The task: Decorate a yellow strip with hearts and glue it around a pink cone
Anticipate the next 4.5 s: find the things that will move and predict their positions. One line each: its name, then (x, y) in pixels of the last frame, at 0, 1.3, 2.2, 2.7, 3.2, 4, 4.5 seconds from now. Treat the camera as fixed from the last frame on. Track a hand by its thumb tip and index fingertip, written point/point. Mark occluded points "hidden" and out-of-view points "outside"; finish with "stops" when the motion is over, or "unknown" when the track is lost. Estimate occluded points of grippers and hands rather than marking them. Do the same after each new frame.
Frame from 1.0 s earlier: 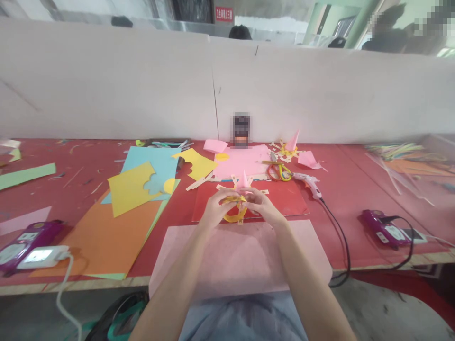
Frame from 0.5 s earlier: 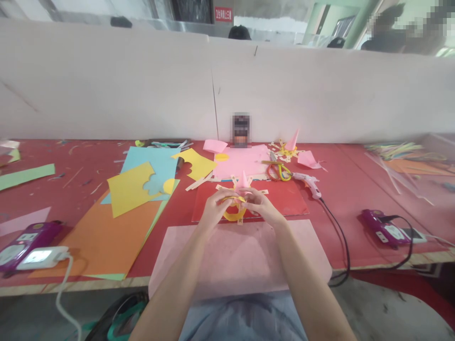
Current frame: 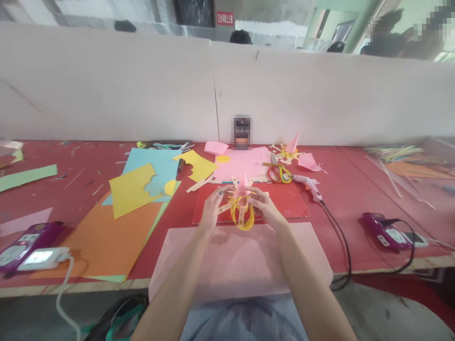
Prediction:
yellow decorated paper strip ring: (242, 213) (243, 202) (244, 203) (244, 204) (244, 204) (245, 200) (244, 193)
left hand: (223, 193)/(233, 188) (233, 197)/(235, 191) (235, 198)/(239, 191) (235, 199)/(239, 190) (235, 199)/(238, 191) (240, 182)/(239, 174) (242, 180)/(242, 173)
right hand: (248, 199)/(244, 191) (255, 192)/(253, 187) (256, 191)/(250, 197) (255, 192)/(248, 194) (254, 192)/(248, 196) (275, 184)/(269, 190) (315, 186)/(321, 186)

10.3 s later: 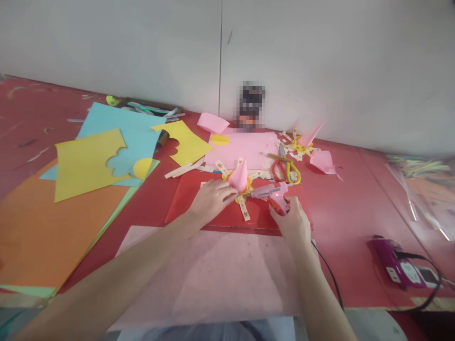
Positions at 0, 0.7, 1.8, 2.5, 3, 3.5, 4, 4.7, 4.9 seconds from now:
pink hot glue gun: (274, 193) (274, 193) (274, 193) (279, 192) (279, 192) (279, 192) (279, 192) (291, 187) (292, 188)
left hand: (237, 195)/(234, 197) (237, 194)/(235, 196) (237, 194)/(235, 192) (242, 193)/(239, 195) (241, 192)/(239, 193) (240, 191)/(239, 192) (241, 192)/(238, 194) (247, 164)/(243, 159) (246, 163)/(244, 163)
right hand: (273, 207)/(282, 201) (272, 206)/(282, 201) (271, 207)/(282, 202) (276, 205)/(286, 200) (276, 204)/(286, 200) (276, 205)/(285, 200) (276, 205)/(285, 200) (285, 199)/(294, 197) (286, 199)/(295, 197)

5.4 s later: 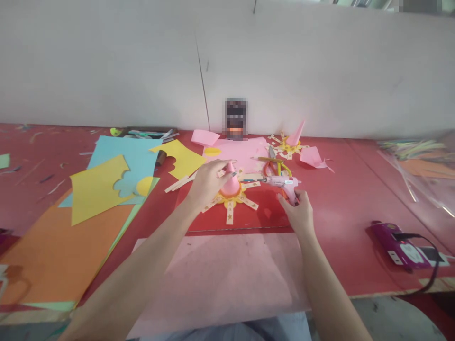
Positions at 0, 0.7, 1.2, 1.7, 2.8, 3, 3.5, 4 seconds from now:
pink hot glue gun: (285, 185) (274, 191) (262, 195) (261, 196) (262, 196) stops
left hand: (234, 174)/(238, 167) (233, 197)/(231, 197) (229, 200)/(230, 201) stops
right hand: (280, 196)/(289, 196) (272, 203)/(281, 196) (262, 210)/(271, 202) (262, 211)/(269, 203) (262, 209)/(270, 203) (262, 210)/(269, 203) (263, 210)/(270, 203) (265, 210)/(273, 202)

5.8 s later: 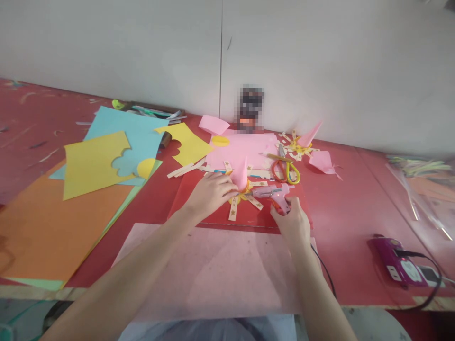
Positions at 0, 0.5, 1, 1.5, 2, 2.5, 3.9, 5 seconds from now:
pink hot glue gun: (276, 193) (284, 191) (286, 190) (287, 191) (286, 191) (286, 191) (286, 191) (295, 187)
left hand: (236, 192)/(236, 193) (236, 164)/(238, 160) (239, 191)/(238, 191) (239, 193)/(237, 194) (239, 193)/(236, 195) (239, 192)/(236, 195) (239, 192)/(237, 193) (250, 158)/(254, 153)
right hand: (273, 206)/(283, 201) (280, 204)/(289, 200) (283, 203)/(292, 200) (282, 202)/(292, 200) (282, 202)/(292, 200) (282, 203)/(292, 201) (282, 202)/(291, 200) (287, 199)/(297, 200)

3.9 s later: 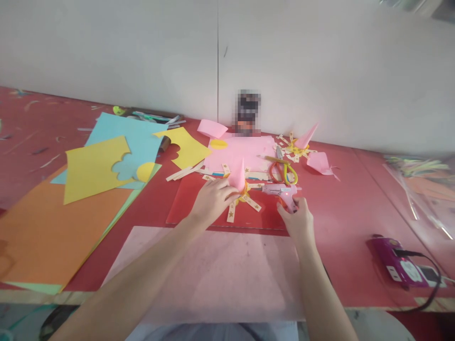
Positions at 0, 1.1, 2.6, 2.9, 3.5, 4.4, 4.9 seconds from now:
pink hot glue gun: (284, 192) (292, 189) (278, 188) (275, 188) (273, 190) (269, 190) (269, 190)
left hand: (237, 194)/(235, 195) (247, 160)/(250, 155) (238, 188)/(237, 189) stops
right hand: (280, 204)/(289, 201) (285, 200)/(295, 201) (275, 200)/(284, 196) (273, 201)/(281, 197) (271, 201)/(279, 198) (268, 202)/(276, 196) (268, 202)/(276, 196)

